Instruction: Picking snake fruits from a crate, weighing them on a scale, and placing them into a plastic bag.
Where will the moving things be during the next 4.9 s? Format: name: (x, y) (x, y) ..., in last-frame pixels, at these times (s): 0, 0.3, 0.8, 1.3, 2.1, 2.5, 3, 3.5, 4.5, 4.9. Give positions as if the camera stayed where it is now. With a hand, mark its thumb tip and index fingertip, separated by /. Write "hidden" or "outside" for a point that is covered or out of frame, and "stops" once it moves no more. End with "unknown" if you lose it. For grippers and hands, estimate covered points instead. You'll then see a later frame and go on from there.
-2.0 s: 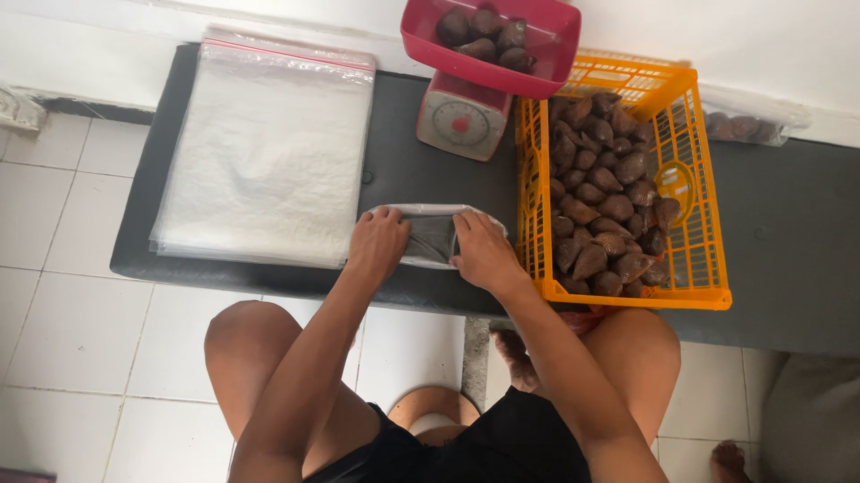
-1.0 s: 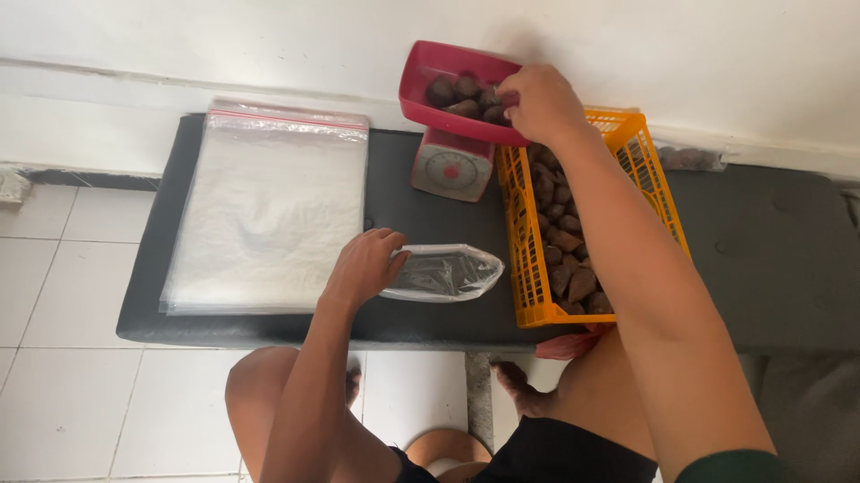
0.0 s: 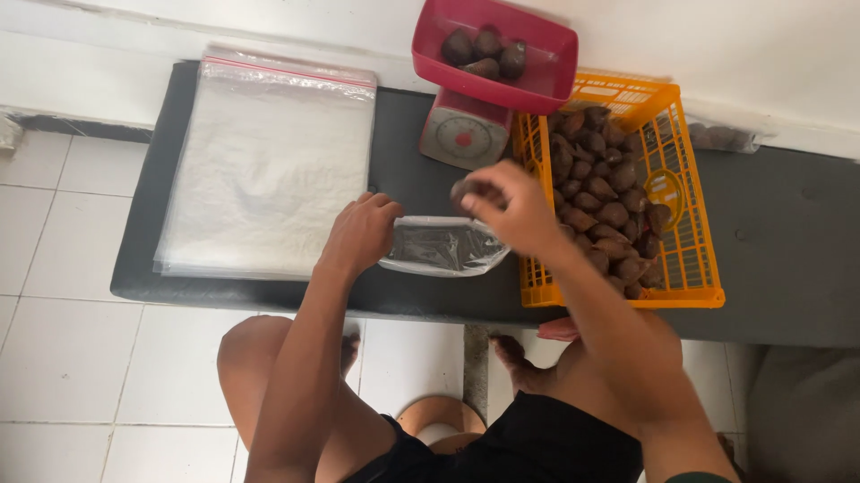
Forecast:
brown snake fruit: (473, 193) (434, 247) (410, 238) (413, 232) stops
brown snake fruit: (481, 67) (481, 67) (481, 67) (481, 67) (481, 67) (484, 66) (495, 67) (509, 73) (439, 200) (445, 238)
left hand: (390, 220)/(398, 220) (377, 236)/(385, 237) (377, 246)/(387, 234) (379, 234)/(387, 217) (382, 215)/(385, 213) (377, 212)/(381, 210) (379, 211)/(384, 214) (399, 209)/(402, 203) (453, 221)/(432, 194) (443, 254)/(446, 228)
right hand: (466, 199)/(466, 181) (432, 254)/(430, 229) (411, 239)/(414, 233) (437, 224)/(433, 215) (486, 67)/(504, 73) (484, 74)/(498, 69) (483, 71)/(494, 64) (520, 88)/(533, 66) (532, 215)/(527, 211) (550, 211)/(540, 232)

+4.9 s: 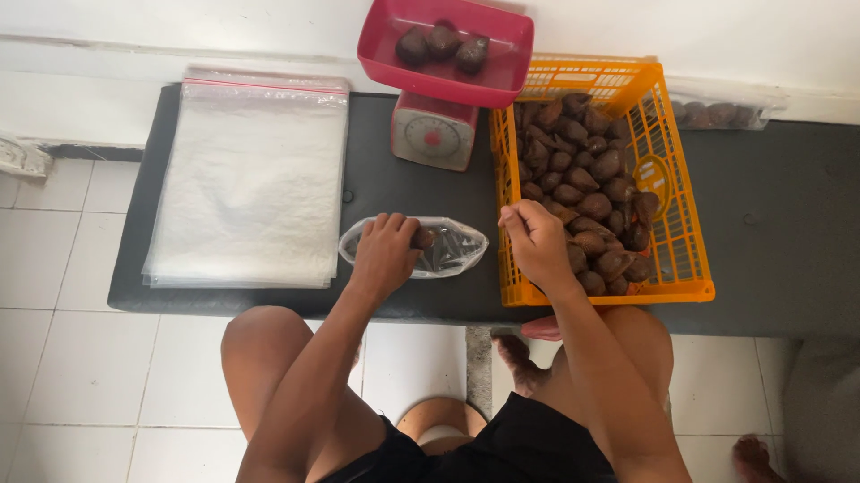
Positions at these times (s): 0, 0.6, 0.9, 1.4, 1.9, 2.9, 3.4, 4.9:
brown snake fruit: (413, 48) (413, 48) (413, 48) (414, 43) (400, 113) (378, 232) (387, 248) (382, 247)
left hand: (416, 253)/(416, 227) (419, 247)/(410, 225) (411, 216)/(404, 219) (428, 53)/(422, 52) (413, 46)/(404, 27) (370, 248)/(373, 221) (372, 264)/(382, 250) (366, 265)/(365, 257)
right hand: (507, 205)/(500, 226) (502, 208)/(497, 225) (485, 220)/(487, 224) (481, 228)/(482, 229) (480, 229)/(481, 230) (479, 230)/(481, 230) (479, 231)/(476, 231) (437, 263)/(440, 264)

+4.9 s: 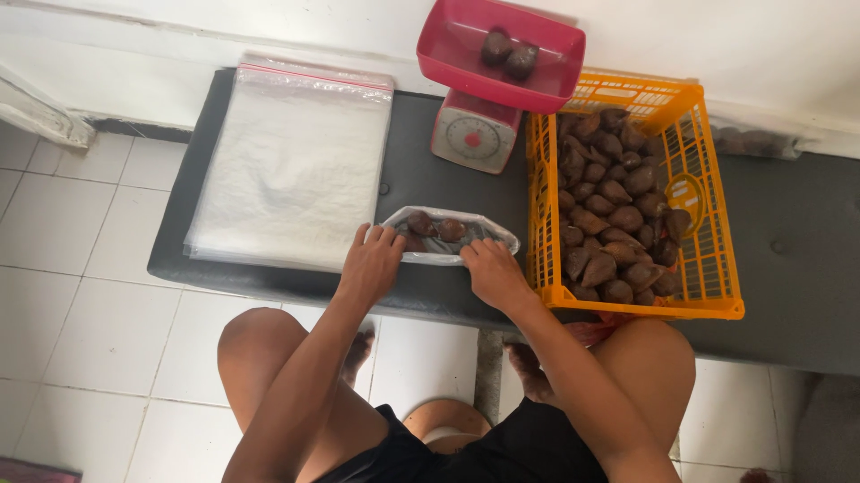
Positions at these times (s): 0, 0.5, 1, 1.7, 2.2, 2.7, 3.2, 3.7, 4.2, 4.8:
brown snake fruit: (521, 62) (521, 62) (520, 52) (454, 228) (446, 249) stops
brown snake fruit: (496, 48) (496, 48) (496, 48) (496, 48) (496, 48) (496, 48) (497, 47) (491, 48) (513, 40) (469, 241)
left hand: (397, 256)/(397, 247) (411, 248)/(408, 238) (413, 232)/(414, 227) (423, 242)/(423, 235) (415, 248)/(421, 239) (431, 259)/(443, 246) (421, 230)/(428, 224) (415, 228)/(423, 220) (415, 229)/(423, 218) (388, 236)/(384, 210)
right hand: (465, 261)/(468, 262) (484, 212)/(483, 194) (494, 59)/(523, 38) (468, 238)/(443, 217) (462, 260)/(451, 251) (497, 166)/(491, 160) (501, 58)/(495, 24) (501, 63)/(491, 9) (515, 37)/(518, 26) (470, 242)/(483, 240)

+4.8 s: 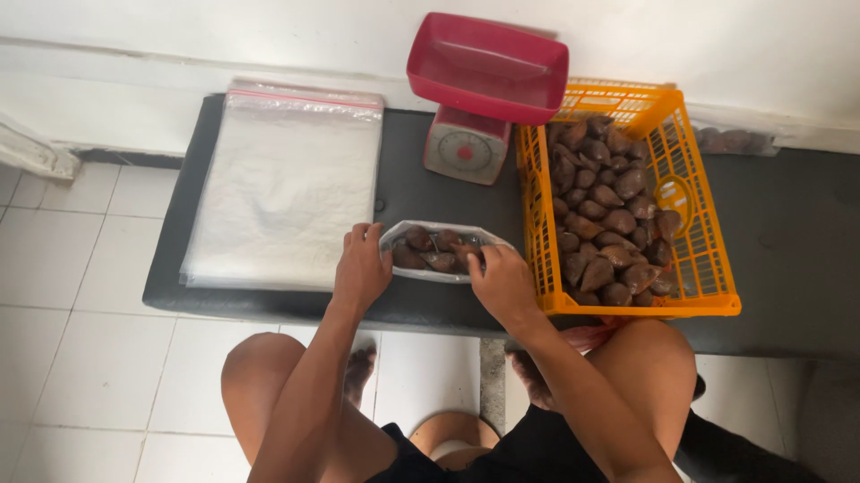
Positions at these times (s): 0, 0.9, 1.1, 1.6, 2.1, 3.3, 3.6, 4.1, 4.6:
clear plastic zip bag: (443, 252) (441, 257) (437, 264) (429, 268) (429, 268) (424, 263) (423, 264) (425, 266) (412, 248)
brown snake fruit: (418, 239) (418, 239) (413, 251) (407, 257) (407, 261) (407, 255) (405, 257) hidden hidden
brown snake fruit: (446, 240) (446, 240) (441, 250) (434, 255) (433, 257) (431, 248) (428, 248) hidden hidden
brown snake fruit: (407, 256) (407, 256) (403, 271) (397, 276) (399, 277) (394, 268) (395, 271) hidden hidden
brown snake fruit: (468, 255) (470, 262) (467, 268) (461, 270) (460, 268) (452, 254) (450, 254) hidden hidden
left hand: (387, 254)/(382, 228) (387, 262)/(379, 247) (384, 261)/(374, 257) (374, 251)/(377, 266) (382, 266)/(377, 257) (365, 249)/(369, 248) (379, 251)/(377, 251) (343, 256)/(349, 250) (315, 245)/(315, 234)
right hand: (469, 257)/(481, 253) (499, 259)/(516, 239) (498, 263)/(503, 256) (484, 264)/(482, 260) (481, 257)/(485, 251) (487, 244)/(483, 254) (479, 247)/(476, 255) (503, 256)/(497, 244) (503, 246)/(501, 233)

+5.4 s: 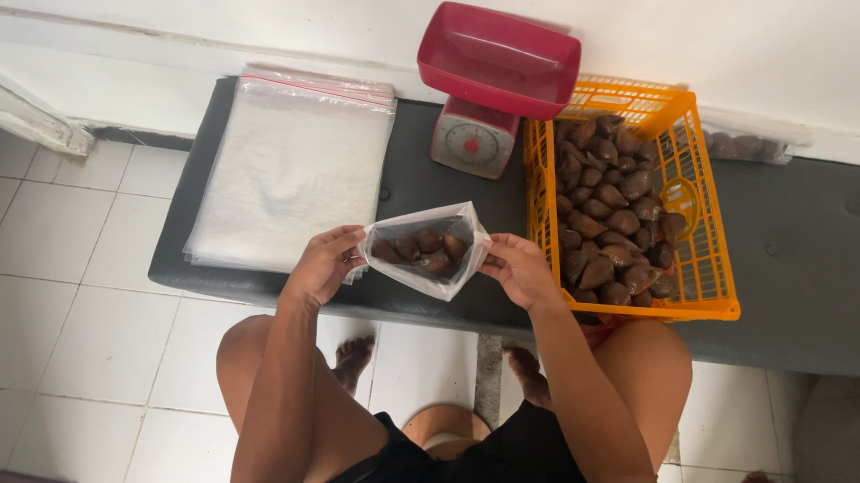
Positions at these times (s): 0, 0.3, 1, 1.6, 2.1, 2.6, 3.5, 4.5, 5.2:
clear plastic zip bag: (425, 251) (424, 255) (427, 243) (434, 247) (439, 247) (444, 245) (461, 240) (468, 247) (467, 250)
brown snake fruit: (406, 247) (407, 249) (410, 249) (413, 249) (414, 248) (423, 248) (439, 248) hidden (441, 259)
brown snake fruit: (429, 240) (431, 240) (434, 242) (437, 244) (435, 243) (444, 242) (461, 242) hidden (463, 256)
brown snake fruit: (386, 252) (390, 255) hidden hidden (396, 255) (403, 253) (416, 248) hidden (421, 264)
brown snake fruit: (433, 263) (436, 264) (442, 261) (448, 258) (446, 255) (458, 253) (479, 249) hidden (481, 266)
brown snake fruit: (456, 244) (454, 247) (460, 245) (467, 243) (465, 245) (476, 243) (497, 241) hidden (500, 255)
left hand: (363, 235)/(367, 231) (378, 249)/(376, 237) (332, 237)/(338, 228) (350, 230)/(358, 232) (381, 246)/(375, 236) (350, 234)/(354, 224) (373, 232)/(382, 228) (380, 246)/(376, 236) (398, 254)/(393, 243)
right hand: (484, 240)/(484, 239) (475, 247)/(476, 247) (526, 236)/(521, 228) (507, 240)/(504, 224) (499, 243)/(503, 216) (553, 227)/(548, 218) (556, 228)/(552, 223) (563, 235)/(563, 227) (540, 249)/(548, 238)

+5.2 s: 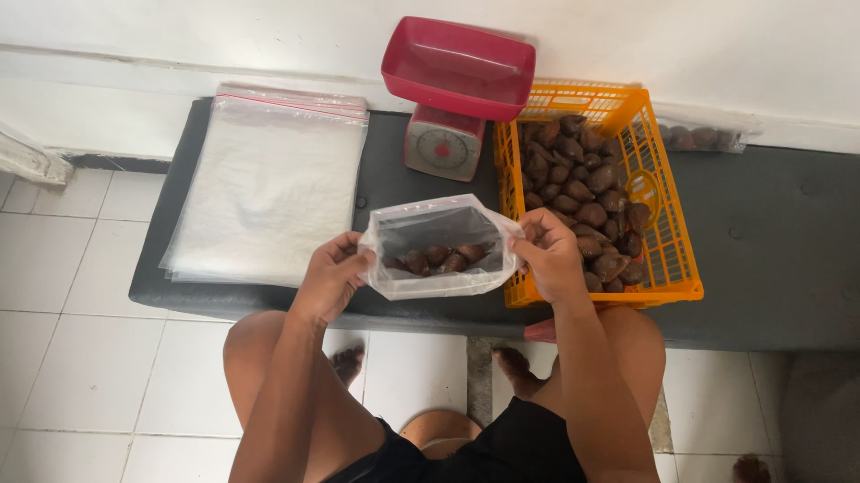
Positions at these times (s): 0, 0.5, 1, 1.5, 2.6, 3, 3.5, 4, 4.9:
clear plastic zip bag: (439, 248) (441, 250) (442, 244) (442, 245) (453, 223) (448, 227) (446, 220) (456, 218) (451, 212)
left hand: (374, 256)/(368, 247) (344, 245)/(347, 238) (332, 249)/(343, 241) (358, 250)/(349, 245) (367, 215)/(359, 206) (332, 195)/(332, 190) (331, 192)/(338, 197) (360, 211)/(354, 192) (336, 185)/(340, 187)
right hand: (510, 243)/(516, 232) (555, 233)/(546, 219) (564, 227)/(545, 214) (536, 231)/(546, 221) (548, 205)/(558, 191) (578, 198)/(569, 190) (583, 199)/(564, 192) (572, 200)/(577, 189) (596, 195)/(572, 186)

